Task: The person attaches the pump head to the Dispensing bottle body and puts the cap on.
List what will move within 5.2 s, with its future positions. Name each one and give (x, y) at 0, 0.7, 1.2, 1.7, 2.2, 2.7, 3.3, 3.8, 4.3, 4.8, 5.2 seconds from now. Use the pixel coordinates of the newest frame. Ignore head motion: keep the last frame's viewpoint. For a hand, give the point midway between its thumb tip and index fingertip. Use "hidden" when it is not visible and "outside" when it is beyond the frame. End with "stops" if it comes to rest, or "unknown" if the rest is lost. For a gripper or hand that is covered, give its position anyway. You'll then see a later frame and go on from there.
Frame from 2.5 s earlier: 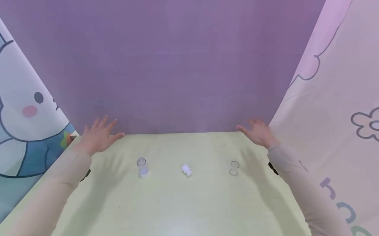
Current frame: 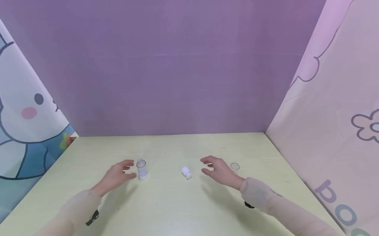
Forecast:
clear dispensing bottle body: (142, 169) (142, 169) (142, 169) (143, 169) (143, 168) (147, 166) (152, 164) (156, 164) (160, 164) (163, 165) (165, 165)
white pump head: (187, 172) (187, 172) (187, 172) (186, 172) (186, 173) (186, 171) (189, 163) (191, 161) (194, 159) stops
left hand: (133, 168) (140, 170) (142, 172) (142, 171) (144, 171) (147, 169) (153, 169) (155, 168) (157, 168) (161, 168) (164, 168)
right hand: (200, 166) (191, 174) (187, 173) (183, 174) (182, 174) (182, 173) (185, 165) (188, 162) (191, 160) stops

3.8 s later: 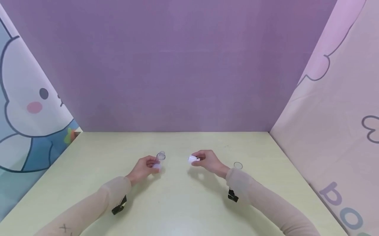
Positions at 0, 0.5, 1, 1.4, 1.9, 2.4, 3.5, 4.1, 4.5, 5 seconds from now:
clear dispensing bottle body: (159, 161) (162, 162) (165, 162) (168, 163) (171, 164) (173, 165) (174, 165) stops
white pump head: (194, 159) (196, 157) (196, 156) (195, 155) (190, 156) (189, 156) (187, 158) (187, 156) stops
left hand: (158, 165) (160, 165) (164, 166) (166, 166) (169, 167) (170, 167) (173, 167) stops
right hand: (190, 161) (193, 158) (193, 157) (192, 156) (187, 157) (186, 158) (184, 158) (184, 158) (184, 157) (184, 155)

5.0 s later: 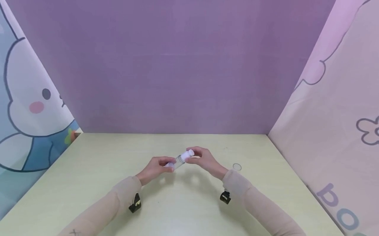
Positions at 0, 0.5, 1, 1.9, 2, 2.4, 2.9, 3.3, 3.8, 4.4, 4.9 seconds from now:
clear dispensing bottle body: (175, 163) (179, 163) (180, 162) (180, 162) (180, 162) (181, 161) (183, 160) stops
white pump head: (187, 155) (191, 155) (192, 154) (192, 154) (192, 154) (193, 153) (195, 152) stops
left hand: (174, 165) (177, 165) (178, 164) (178, 163) (179, 163) (179, 163) (181, 162) (182, 161) (182, 159) stops
right hand: (185, 155) (188, 153) (188, 153) (189, 152) (190, 152) (190, 152) (193, 151) (193, 150) (197, 146) (192, 148) (192, 148)

